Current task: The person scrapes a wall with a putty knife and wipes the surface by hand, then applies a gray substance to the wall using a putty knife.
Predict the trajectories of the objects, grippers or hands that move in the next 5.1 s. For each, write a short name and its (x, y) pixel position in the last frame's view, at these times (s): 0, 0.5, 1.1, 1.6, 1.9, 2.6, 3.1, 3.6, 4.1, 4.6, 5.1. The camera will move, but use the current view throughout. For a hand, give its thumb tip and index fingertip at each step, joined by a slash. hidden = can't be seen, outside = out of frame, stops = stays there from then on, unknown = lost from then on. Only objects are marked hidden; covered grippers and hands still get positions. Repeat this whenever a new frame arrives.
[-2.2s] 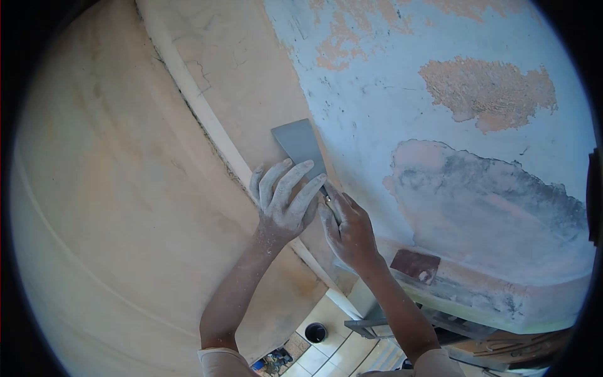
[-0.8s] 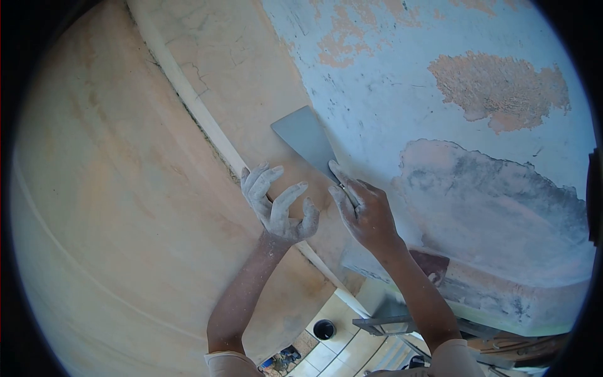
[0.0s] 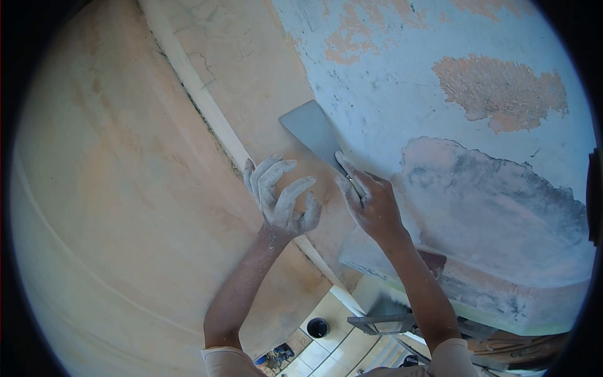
gray metal putty knife: (324, 146) (322, 139) (319, 131) (312, 127) (311, 124) (317, 133) (330, 158) (328, 158) (330, 168) (328, 163) (324, 151)
left hand: (307, 191)/(308, 181) (313, 180)/(319, 157) (310, 153)/(320, 120) (311, 151)/(318, 118) (306, 151)/(316, 115) (306, 155)/(316, 120) (304, 158)/(318, 145) (307, 165)/(318, 162) stops
right hand: (337, 174)/(337, 148) (337, 172)/(336, 146) (336, 164)/(334, 140) (326, 159)/(324, 135) (332, 154)/(330, 133) (333, 163)/(331, 139) (344, 194)/(345, 168) (342, 196)/(344, 171) (339, 195)/(342, 169) stops

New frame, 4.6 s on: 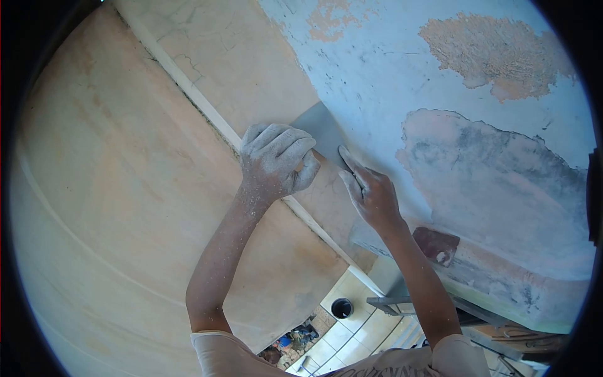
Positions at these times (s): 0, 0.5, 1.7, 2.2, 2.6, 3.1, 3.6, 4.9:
gray metal putty knife: (328, 143) (322, 131) (344, 241) (336, 235) (340, 230) (334, 226) (331, 229) (332, 219)
left hand: (300, 149)/(309, 145) (300, 149)/(310, 144) (275, 142)/(259, 106) (275, 144)/(277, 121) (268, 144)/(278, 124) (267, 143)/(277, 129) (266, 144)/(277, 131) (272, 146)/(281, 135)
right hand: (339, 172)/(340, 145) (340, 172)/(340, 145) (357, 272)/(356, 249) (347, 270)/(346, 245) (351, 267)/(354, 236) (345, 268)/(345, 243) (344, 273)/(345, 247) (341, 259)/(342, 233)

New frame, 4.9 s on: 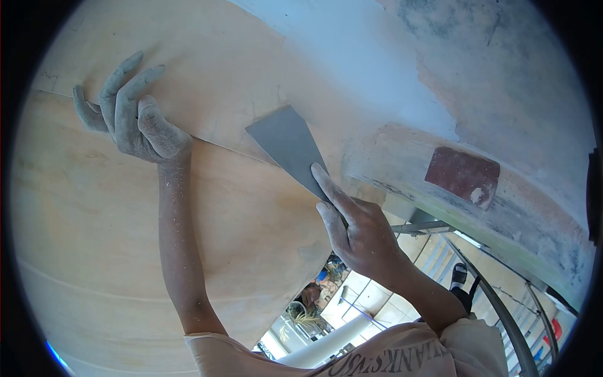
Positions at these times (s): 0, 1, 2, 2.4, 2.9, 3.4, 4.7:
gray metal putty knife: (299, 159) (330, 176) (340, 175) stops
left hand: (134, 100)/(163, 72) (239, 91)/(246, 77) (216, 77)/(195, 54) (199, 78)/(132, 66) (309, 168)/(306, 166) (310, 151)/(312, 160) (306, 145)/(304, 154)
right hand: (324, 217)/(320, 177) (355, 209)/(333, 215) (369, 206)/(357, 174) (371, 202)/(359, 170) (374, 197)/(361, 167) (368, 202)/(354, 175) (363, 204)/(356, 174)

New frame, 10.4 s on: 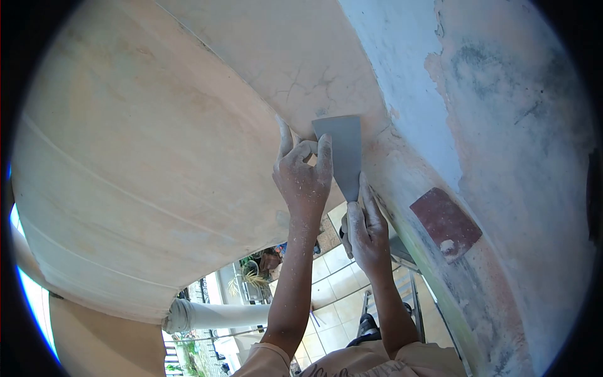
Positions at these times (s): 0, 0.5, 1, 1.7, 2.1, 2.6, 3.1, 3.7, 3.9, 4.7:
gray metal putty knife: (346, 164) (345, 168) (346, 168) (344, 155) (350, 147) (351, 144) (352, 152) (351, 155) (353, 148) (354, 152)
left hand: (324, 136)/(321, 148) (324, 138)/(321, 153) (324, 140)/(320, 155) (327, 134)/(319, 143) (334, 122)/(326, 123) (335, 122)/(326, 126) (334, 125)/(327, 126) (334, 127)/(329, 126) (334, 126)/(328, 126) (337, 122)/(330, 123)
right hand: (351, 202)/(360, 175) (349, 205)/(357, 177) (351, 205)/(359, 177) (349, 198)/(358, 168) (352, 191)/(360, 165) (353, 189)/(362, 162) (356, 192)/(366, 165) stops

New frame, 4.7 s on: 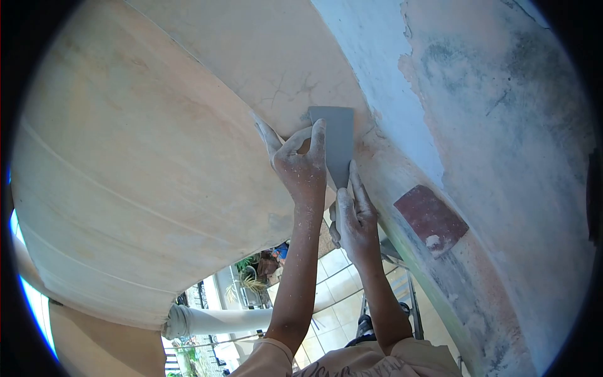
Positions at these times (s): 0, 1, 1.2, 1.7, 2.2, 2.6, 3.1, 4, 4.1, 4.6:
gray metal putty knife: (338, 154) (335, 148) (335, 146) (333, 153) (331, 164) (331, 165) (330, 160) (327, 162) stops
left hand: (321, 126)/(314, 127) (315, 124)/(309, 129) (313, 124)/(308, 131) (310, 128)/(308, 138) (312, 138)/(311, 151) (312, 141)/(312, 154) (309, 138)/(307, 150) stops
right hand: (341, 192)/(350, 168) (339, 191)/(348, 165) (339, 189)/(349, 164) (338, 193)/(347, 167) (340, 201)/(348, 174) (338, 204)/(347, 176) stops

